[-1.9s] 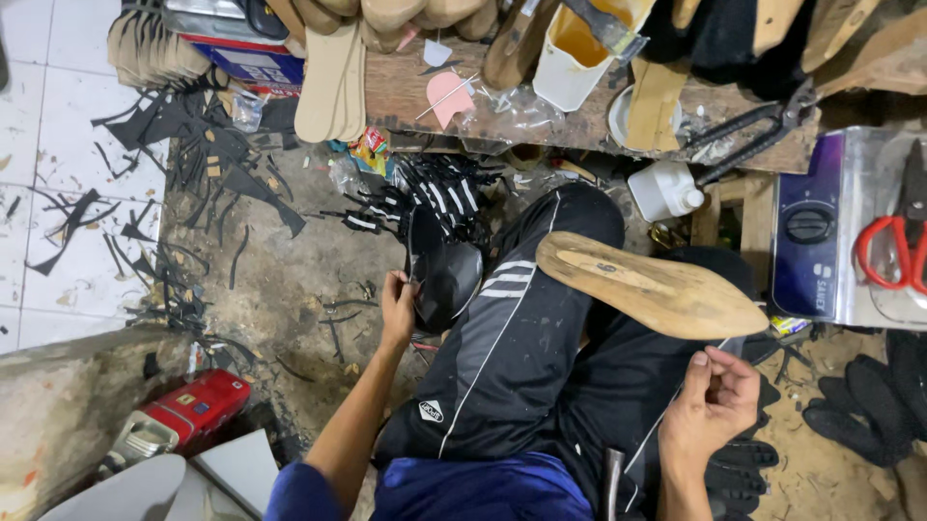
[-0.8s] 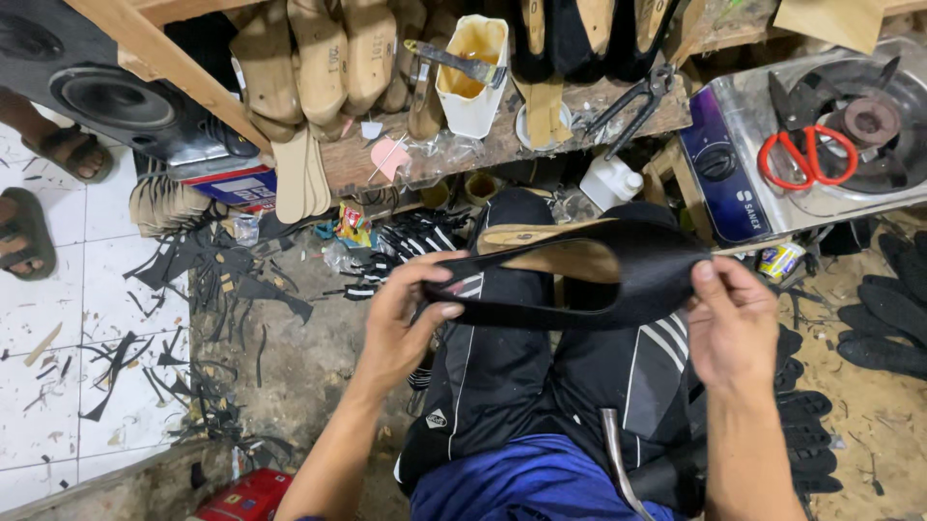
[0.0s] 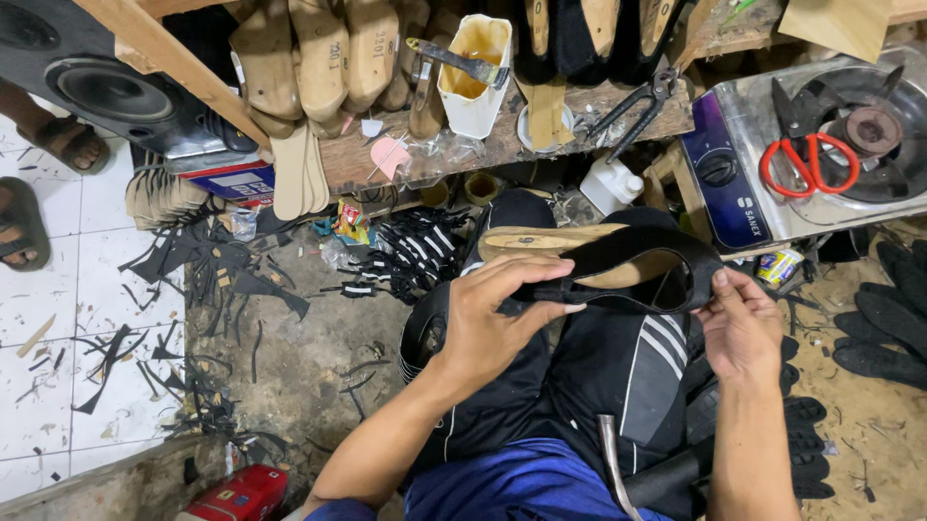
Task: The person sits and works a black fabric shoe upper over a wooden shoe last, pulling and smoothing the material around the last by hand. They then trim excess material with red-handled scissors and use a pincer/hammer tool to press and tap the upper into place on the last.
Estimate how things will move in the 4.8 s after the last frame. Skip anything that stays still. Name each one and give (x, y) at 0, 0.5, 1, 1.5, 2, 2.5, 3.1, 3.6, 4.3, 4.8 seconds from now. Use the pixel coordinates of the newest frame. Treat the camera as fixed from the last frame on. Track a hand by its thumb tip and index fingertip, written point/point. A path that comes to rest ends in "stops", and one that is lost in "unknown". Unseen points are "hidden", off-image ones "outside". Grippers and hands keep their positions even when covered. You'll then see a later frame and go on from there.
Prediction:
black fabric shoe upper: (637, 275) (627, 256) (623, 261) (626, 269) (644, 300) (645, 263) (639, 272) (641, 275) (648, 304) (577, 255)
wooden shoe last: (587, 255) (587, 255) (587, 255) (587, 255) (620, 282) (625, 289) (626, 291) (625, 289) (589, 271) (568, 219)
left hand: (568, 307)/(567, 263) (471, 254)/(476, 221) (484, 253)/(490, 228) (496, 265)/(498, 237) (534, 297)/(540, 260) (546, 302)/(561, 268) (562, 320)/(569, 274) (550, 317)/(554, 279) (643, 359)/(655, 303) (643, 286)/(699, 248)
right hand: (722, 275)/(718, 271) (705, 259)/(703, 259) (684, 256)/(690, 263) (692, 261)/(694, 267) (728, 296)/(727, 299) (729, 302)/(726, 302) (726, 302)/(730, 302) (720, 301)/(724, 301) (723, 314)/(724, 323) (762, 315)/(716, 295)

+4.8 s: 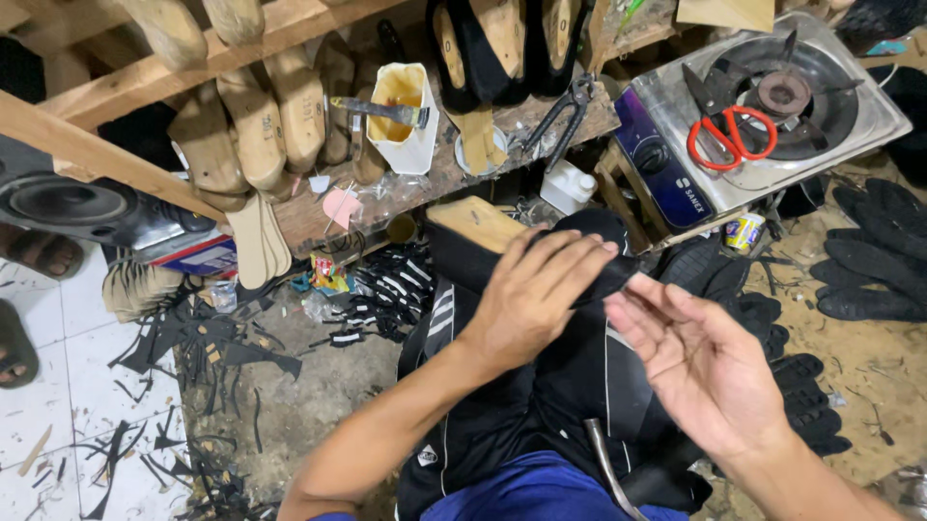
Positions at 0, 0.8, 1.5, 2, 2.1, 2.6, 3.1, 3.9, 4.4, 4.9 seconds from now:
black fabric shoe upper: (500, 269) (480, 194) (482, 207) (482, 210) (484, 213) (480, 218) (472, 236) (474, 245) (477, 240) (491, 251)
wooden shoe last: (492, 234) (453, 211) (455, 220) (451, 222) (453, 224) (452, 228) (453, 229) (466, 234) (465, 233) (503, 261)
black-handled metal pincers: (562, 119) (557, 113) (573, 116) (615, 142) (599, 160) (521, 198) (496, 196) (494, 198) (497, 175) (552, 280)
left hand: (569, 286)/(604, 241) (445, 177)/(416, 132) (452, 189)/(423, 147) (451, 198)/(424, 153) (453, 202)/(426, 157) (456, 203)/(426, 160) (454, 206)/(425, 157) (469, 230)/(452, 175) (474, 221)/(450, 170) (506, 261)/(501, 212)
right hand: (682, 290)/(641, 280) (551, 139)/(581, 113) (577, 130)/(587, 127) (595, 191)/(618, 167) (584, 202)/(608, 174) (501, 229)/(529, 239) (497, 224)/(499, 228) (485, 214)/(491, 200) (475, 202)/(484, 187) (558, 314)/(553, 288)

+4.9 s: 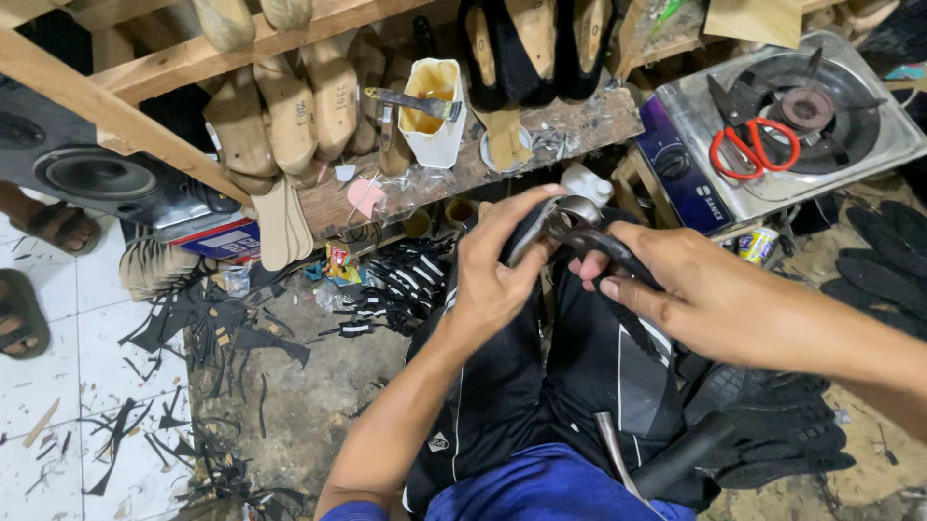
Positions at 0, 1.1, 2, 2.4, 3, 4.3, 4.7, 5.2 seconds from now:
black fabric shoe upper: (533, 229) (521, 182) (525, 211) (558, 254) (575, 323) (574, 323) (518, 257) (525, 271)
wooden shoe last: (539, 243) (503, 212) (501, 237) (532, 267) (547, 325) (539, 316) (547, 267) (518, 244)
black-handled metal pincers: (601, 253) (527, 212) (519, 239) (625, 283) (599, 266) (573, 458) stops
left hand: (546, 240)/(548, 188) (502, 208)/(512, 152) (501, 197)/(519, 171) (518, 214)/(508, 151) (559, 288)/(561, 250) (488, 255)/(487, 204) (521, 251)/(511, 218) (489, 234)/(500, 226)
right hand: (600, 292)/(594, 268) (517, 240)/(536, 230) (526, 278)/(541, 262) (608, 311)/(607, 301) (608, 289)/(605, 284) (634, 356)/(586, 331) (608, 343)/(602, 287) (609, 311)/(599, 272)

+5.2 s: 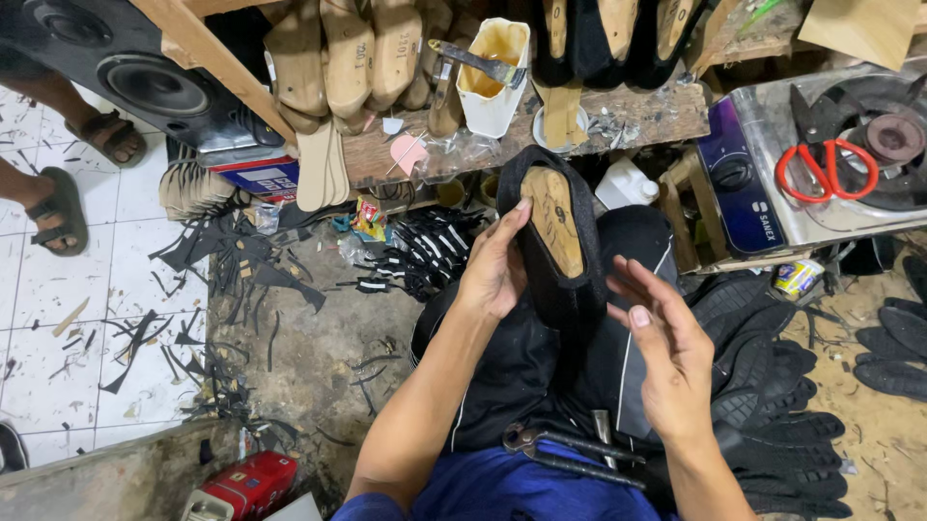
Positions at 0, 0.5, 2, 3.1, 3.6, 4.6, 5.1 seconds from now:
black fabric shoe upper: (553, 253) (575, 306) (578, 375) (596, 232) (610, 232) (615, 227) (621, 228)
wooden shoe last: (552, 224) (569, 391) (570, 459) (597, 245) (596, 253) (599, 241) (609, 246)
black-handled metal pincers: (565, 453) (565, 453) (565, 453) (558, 416) (640, 303) (647, 256) (666, 268)
left hand: (523, 208)/(536, 203) (552, 377)/(547, 292) (526, 363)/(608, 380) (637, 276)/(617, 265) (611, 256)/(620, 225) (610, 251)/(626, 213) (632, 232)/(638, 207)
right hand: (637, 308)/(633, 266) (630, 334)/(619, 317) (625, 379)/(608, 368) (545, 441)/(561, 436) (624, 319)/(615, 306) (629, 281)/(648, 278) (643, 296)/(658, 293)

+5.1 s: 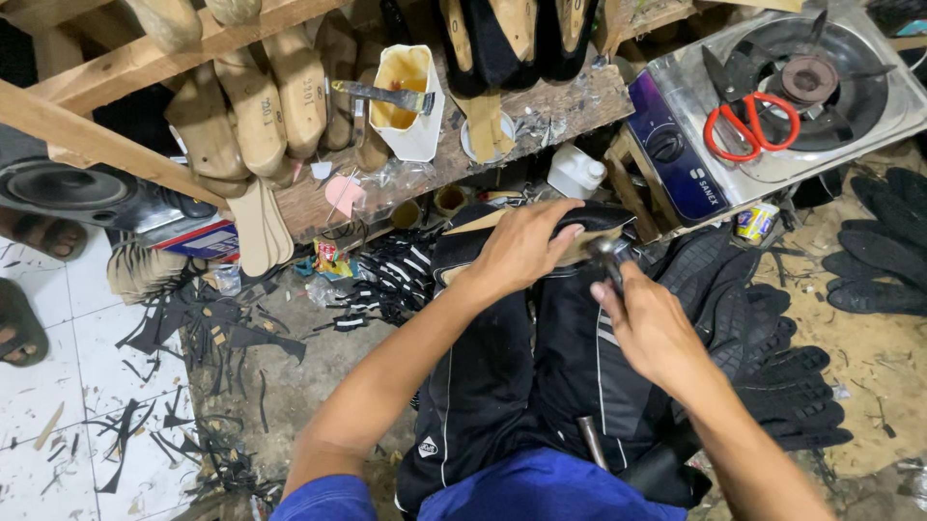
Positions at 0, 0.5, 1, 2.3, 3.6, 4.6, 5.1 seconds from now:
black fabric shoe upper: (565, 226) (557, 227) (551, 202) (531, 236) (540, 235) (535, 292) (512, 230)
wooden shoe last: (558, 246) (543, 236) (520, 200) (539, 251) (542, 257) (570, 266) (521, 305)
black-handled metal pincers: (611, 263) (595, 240) (649, 281) (503, 298) (539, 343) (509, 447) (509, 447)
left hand: (576, 228)/(577, 201) (580, 244)/(589, 199) (504, 200)/(450, 148) (471, 282)/(469, 247) (490, 293)/(482, 243) (457, 294)/(465, 267) (513, 335)/(517, 274)
right hand: (600, 289)/(616, 282) (590, 253)/(596, 244) (649, 259)/(632, 259) (504, 315)/(517, 304) (519, 333)/(518, 305) (623, 312)/(623, 287) (541, 409)/(563, 349)

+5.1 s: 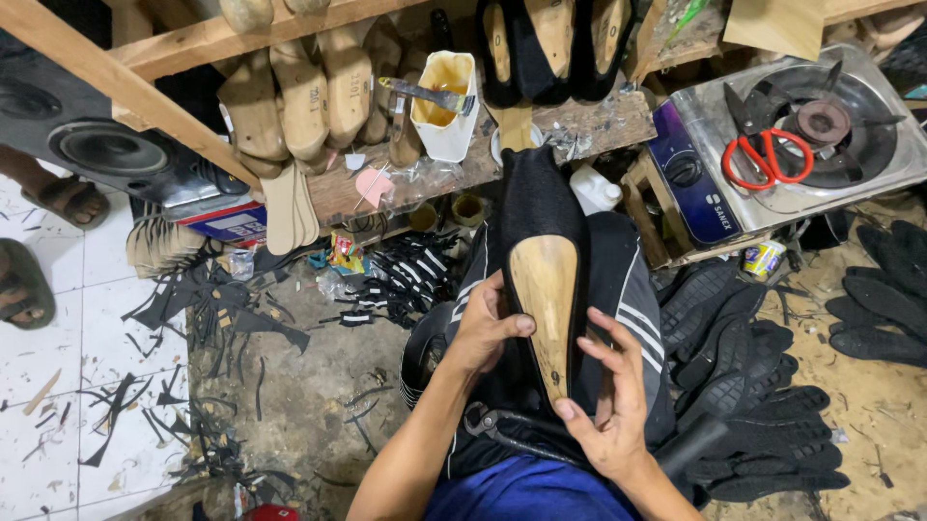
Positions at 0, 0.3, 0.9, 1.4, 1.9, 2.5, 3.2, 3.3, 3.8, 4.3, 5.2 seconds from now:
black fabric shoe upper: (543, 224) (546, 231) (589, 325) (605, 324) (546, 269) (516, 275) (525, 275) (511, 255) (594, 218) (643, 217) (626, 226)
wooden shoe last: (545, 297) (549, 300) (561, 339) (580, 341) (586, 295) (512, 254) (546, 274) (497, 282) (585, 242) (625, 237) (618, 245)
black-handled metal pincers: (521, 431) (521, 431) (521, 431) (521, 431) (521, 431) (521, 431) (521, 431) (521, 431) (481, 425) (747, 241) (724, 219)
left hand: (534, 326)/(540, 270) (539, 328)/(524, 265) (557, 281)/(556, 244) (587, 290)/(580, 256) (551, 309)/(542, 265) (486, 244)/(505, 232) (452, 254)/(457, 213) (451, 247)/(467, 211) (603, 238)/(603, 184) (642, 225)/(648, 179) (623, 241)/(629, 201)
right hand: (559, 398)/(584, 340) (563, 391)/(589, 337) (609, 345)/(571, 332) (593, 338)/(565, 327) (593, 358)/(600, 328) (614, 346)/(603, 319) (636, 319)/(565, 307) (613, 324)/(533, 340) (493, 444)/(496, 420) (678, 267)/(713, 268) (664, 250)/(682, 248)

